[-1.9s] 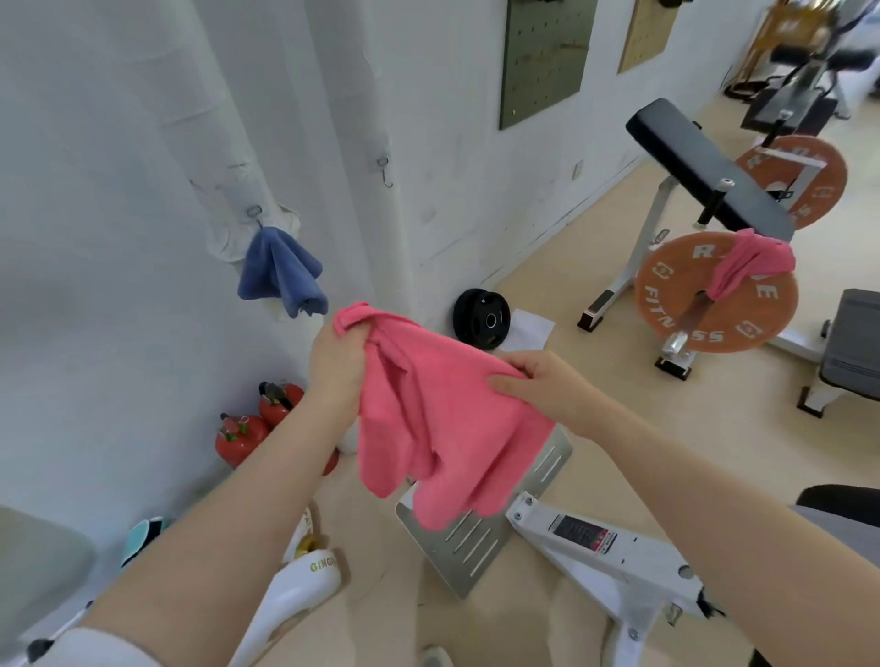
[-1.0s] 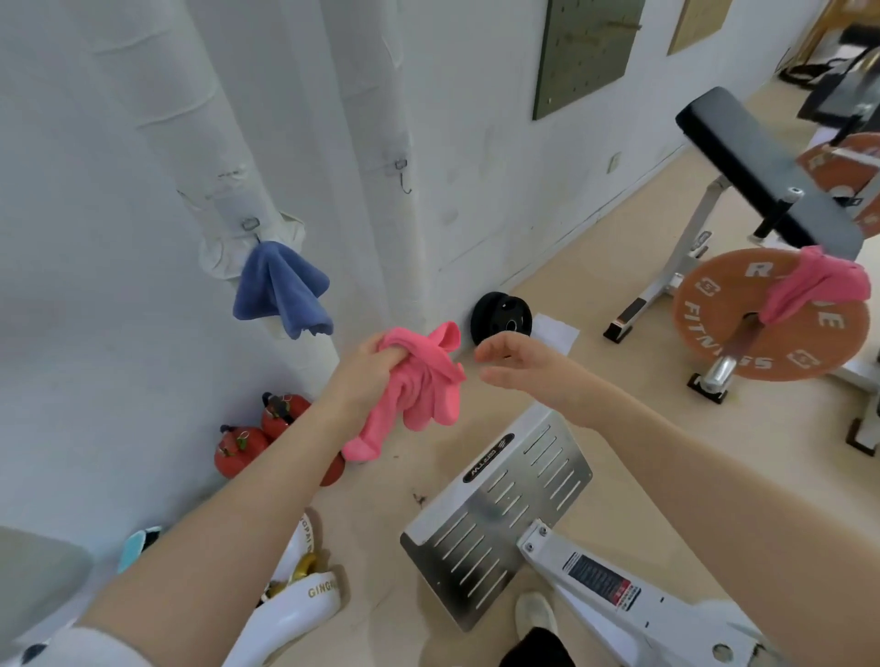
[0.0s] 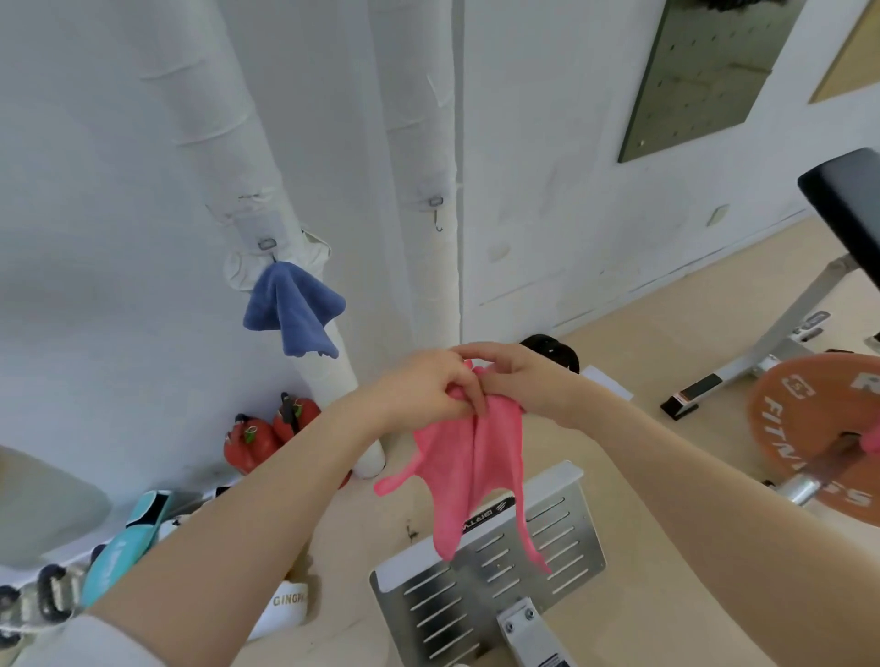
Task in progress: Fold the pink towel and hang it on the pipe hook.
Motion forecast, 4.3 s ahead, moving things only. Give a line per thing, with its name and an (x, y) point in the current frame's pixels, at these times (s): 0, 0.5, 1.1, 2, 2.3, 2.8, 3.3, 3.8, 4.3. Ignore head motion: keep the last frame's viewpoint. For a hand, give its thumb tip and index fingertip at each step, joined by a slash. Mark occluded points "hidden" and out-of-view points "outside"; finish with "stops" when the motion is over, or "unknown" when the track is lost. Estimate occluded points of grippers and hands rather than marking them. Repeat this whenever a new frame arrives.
pink towel: (470, 454) (523, 434) (517, 442) (549, 457) (540, 460) (549, 476) (511, 450) (486, 479) (475, 466)
left hand: (471, 406)/(492, 409) (483, 372)/(494, 368) (524, 332)/(526, 323) (523, 340)/(530, 331) (531, 343)/(527, 330) (503, 343)/(527, 340) (492, 337)/(502, 348) (486, 382)/(472, 393) (459, 420)/(460, 418)
right hand: (472, 382)/(439, 359) (531, 361)/(523, 364) (540, 337)/(532, 349) (522, 339)/(542, 342) (512, 338)/(530, 347) (545, 427)/(549, 435) (538, 424)/(554, 429) (526, 419)/(544, 418) (570, 416)/(575, 423)

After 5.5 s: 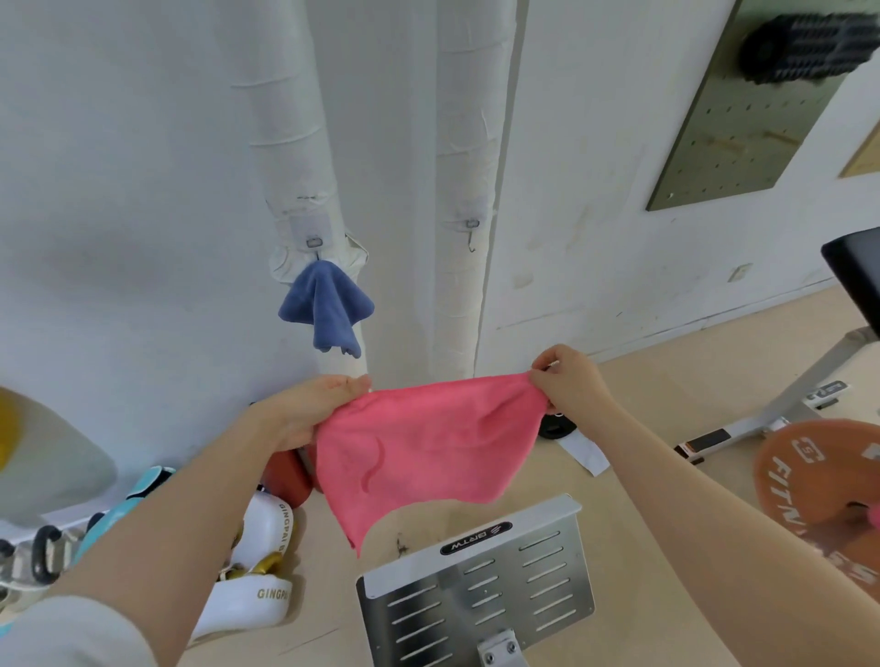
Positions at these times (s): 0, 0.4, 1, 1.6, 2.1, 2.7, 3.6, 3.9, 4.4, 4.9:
pink towel: (424, 446) (397, 453) (352, 479) (261, 497) (215, 499) (183, 515) (323, 406) (320, 391) (346, 370) (406, 388)
left hand: (375, 377)/(371, 402) (365, 358)/(370, 354) (354, 380)/(370, 371) (256, 392)/(273, 375) (180, 393)/(191, 381) (167, 383)/(174, 369) (291, 293)/(310, 280) (301, 297)/(324, 290) (312, 281)/(324, 256) (310, 299)/(381, 343)
right hand: (535, 373)/(532, 371) (446, 381)/(431, 379) (355, 387)/(348, 383) (278, 400)/(292, 424) (264, 432)/(294, 406) (246, 450)/(262, 456) (397, 335)/(389, 322) (409, 329)/(418, 354) (394, 356)/(390, 324) (416, 304)/(403, 311)

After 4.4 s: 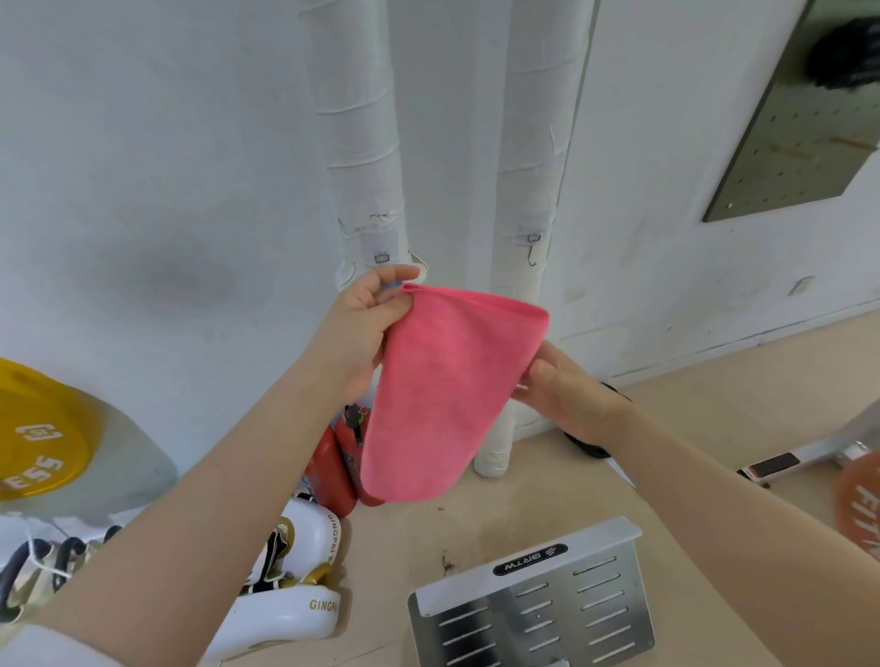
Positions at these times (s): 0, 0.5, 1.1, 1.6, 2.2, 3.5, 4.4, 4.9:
pink towel: (443, 385) (502, 404) (509, 402) (580, 327) (614, 312) (526, 311) (532, 313) (528, 307)
left hand: (410, 297)/(425, 272) (409, 314)/(477, 358) (480, 343)/(487, 352) (529, 282)/(540, 273) (611, 330)/(591, 264) (524, 279)/(527, 280) (529, 271)/(531, 281) (528, 331)/(535, 333)
right hand: (499, 371)/(478, 339) (510, 319)/(496, 327) (558, 355)/(543, 368) (650, 289)/(625, 282) (652, 347)/(656, 255) (536, 281)/(524, 280) (538, 278)/(539, 281) (564, 361)/(570, 358)

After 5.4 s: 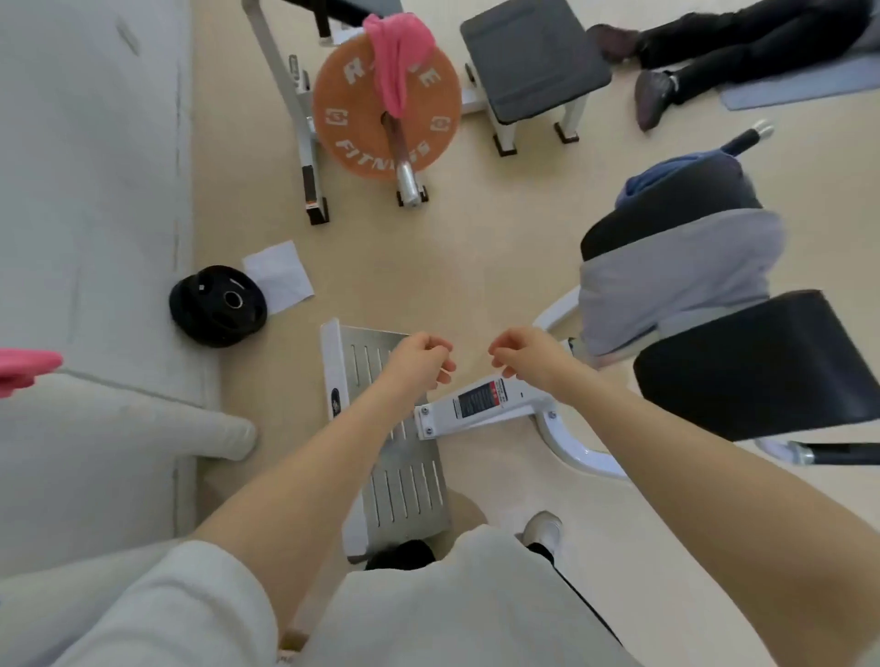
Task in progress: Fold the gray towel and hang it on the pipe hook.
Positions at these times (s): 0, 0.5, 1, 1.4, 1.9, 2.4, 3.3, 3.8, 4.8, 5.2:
gray towel: (677, 279) (677, 279) (677, 279) (666, 286) (666, 287) (625, 376) (363, 528) (285, 580) (247, 495) (204, 450)
left hand: (437, 354)/(451, 350) (668, 364)/(690, 367) (661, 265)/(680, 264) (665, 227)/(676, 230) (661, 236)/(683, 225) (680, 364)/(654, 356) outside (209, 649)/(169, 600) (167, 468)/(125, 458) outside/(11, 527)
right hand: (498, 350)/(489, 352) (743, 383)/(727, 383) (752, 245)/(736, 242) (744, 215)/(738, 196) (718, 235)/(714, 241) (664, 349)/(673, 350) (327, 518)/(340, 519) (182, 617)/(147, 625) (131, 498)/(171, 460) (136, 456)/(149, 424)

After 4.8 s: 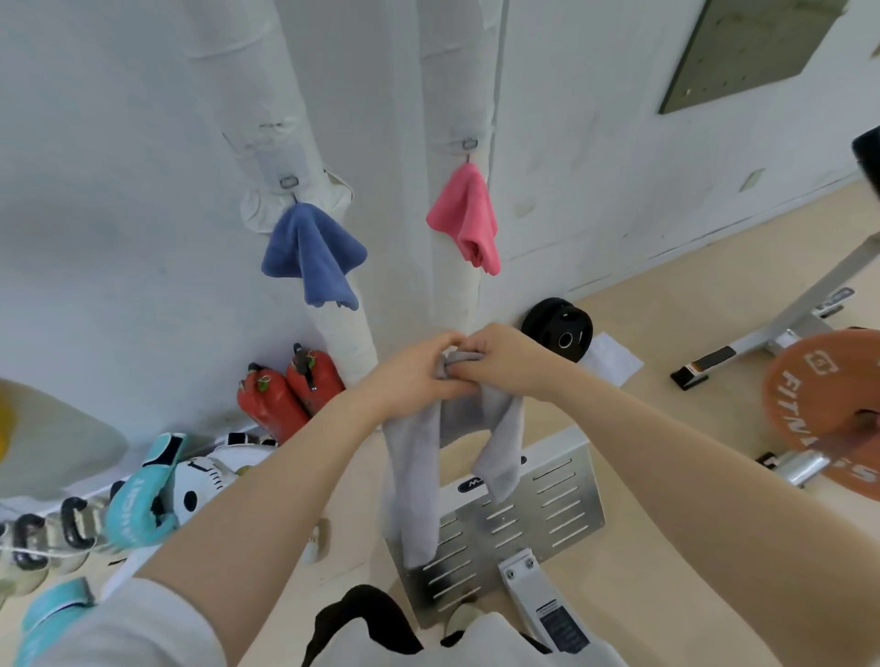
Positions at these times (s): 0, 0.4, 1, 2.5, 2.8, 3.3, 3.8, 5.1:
gray towel: (447, 429) (475, 386) (492, 407) (488, 382) (487, 410) (504, 424) (467, 399) (339, 357)
left hand: (473, 382)/(471, 353) (451, 300)/(432, 322) (489, 307)/(496, 290) (462, 295)/(479, 303) (470, 302)/(487, 318) (478, 313)/(496, 341) (480, 310)/(491, 320) (314, 216)/(320, 239)
right hand: (450, 369)/(478, 382) (475, 360)/(499, 359) (493, 323)/(473, 290) (516, 323)/(493, 318) (487, 321)/(504, 344) (470, 338)/(481, 331) (448, 321)/(480, 331) (326, 298)/(328, 310)

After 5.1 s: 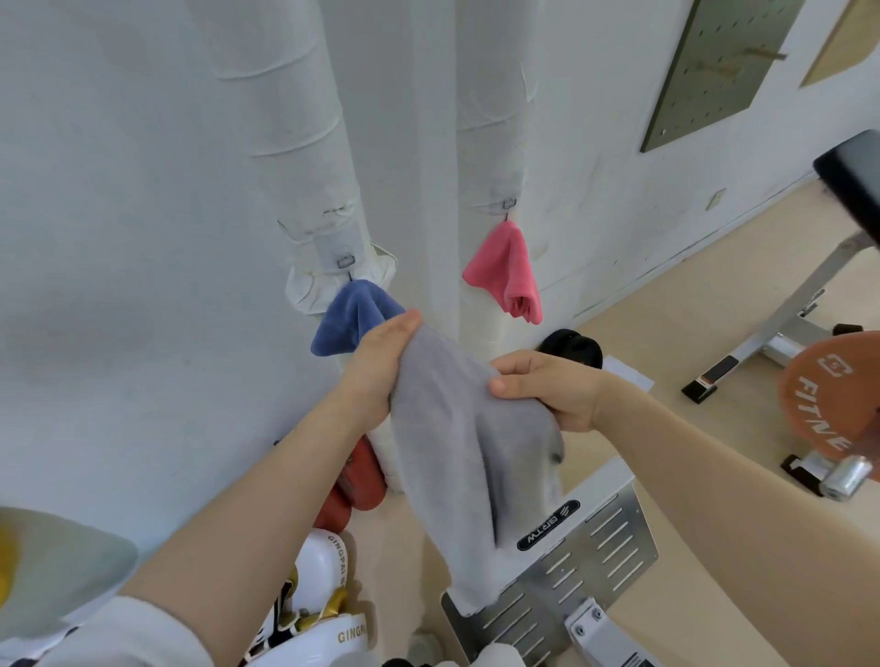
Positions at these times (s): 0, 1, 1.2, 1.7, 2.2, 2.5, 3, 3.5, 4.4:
gray towel: (470, 454) (457, 442) (457, 418) (453, 449) (485, 412) (486, 425) (517, 441) (553, 470) (596, 452)
left hand: (421, 306)/(432, 329) (445, 355)/(448, 365) (419, 323)/(429, 334) (488, 403)/(462, 333) (487, 365)/(469, 377) (519, 374)/(495, 387) (539, 393)/(512, 399) (569, 397)/(541, 415) (561, 342)/(568, 340)
right hand: (491, 404)/(470, 409) (456, 370)/(471, 369) (474, 382)/(489, 391) (493, 383)/(494, 390) (522, 354)/(523, 322) (544, 347)/(533, 365) (574, 406)/(584, 402) (627, 384)/(613, 381) (664, 335)/(658, 349)

